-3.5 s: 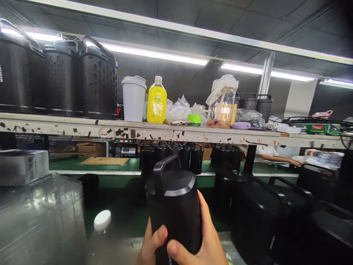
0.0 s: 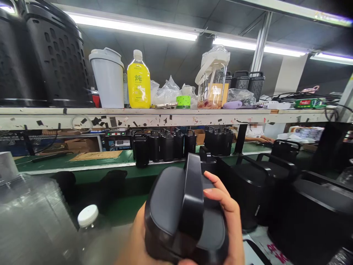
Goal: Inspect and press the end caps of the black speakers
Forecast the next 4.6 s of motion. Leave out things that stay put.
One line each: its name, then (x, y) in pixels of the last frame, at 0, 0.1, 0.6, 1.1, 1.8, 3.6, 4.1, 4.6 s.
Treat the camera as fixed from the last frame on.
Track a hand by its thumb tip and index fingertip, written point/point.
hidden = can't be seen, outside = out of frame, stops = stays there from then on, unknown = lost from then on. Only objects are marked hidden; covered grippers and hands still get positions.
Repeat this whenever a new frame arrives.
black speaker with handle: (186, 217) (185, 218) (179, 215) (178, 215) (178, 218) hidden (204, 212) (189, 210)
right hand: (182, 253)/(205, 185) (199, 249)/(204, 184) (192, 229)/(195, 190) (195, 223)/(194, 192) (202, 205)/(196, 190) unknown

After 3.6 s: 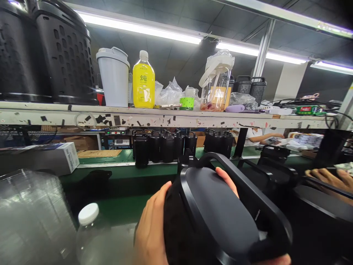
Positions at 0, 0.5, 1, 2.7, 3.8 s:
black speaker with handle: hidden (207, 214) (192, 211) (209, 173) hidden
black speaker with handle: (187, 161) (187, 161) (187, 161) (187, 161) (175, 218)

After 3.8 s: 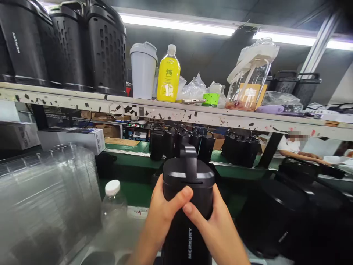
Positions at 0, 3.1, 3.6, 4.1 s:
black speaker with handle: (188, 210) (175, 214) outside outside
left hand: (189, 182)/(181, 173) (194, 260)/(166, 176) outside/(152, 193) outside/(157, 204)
right hand: (183, 198)/(198, 169) outside outside outside

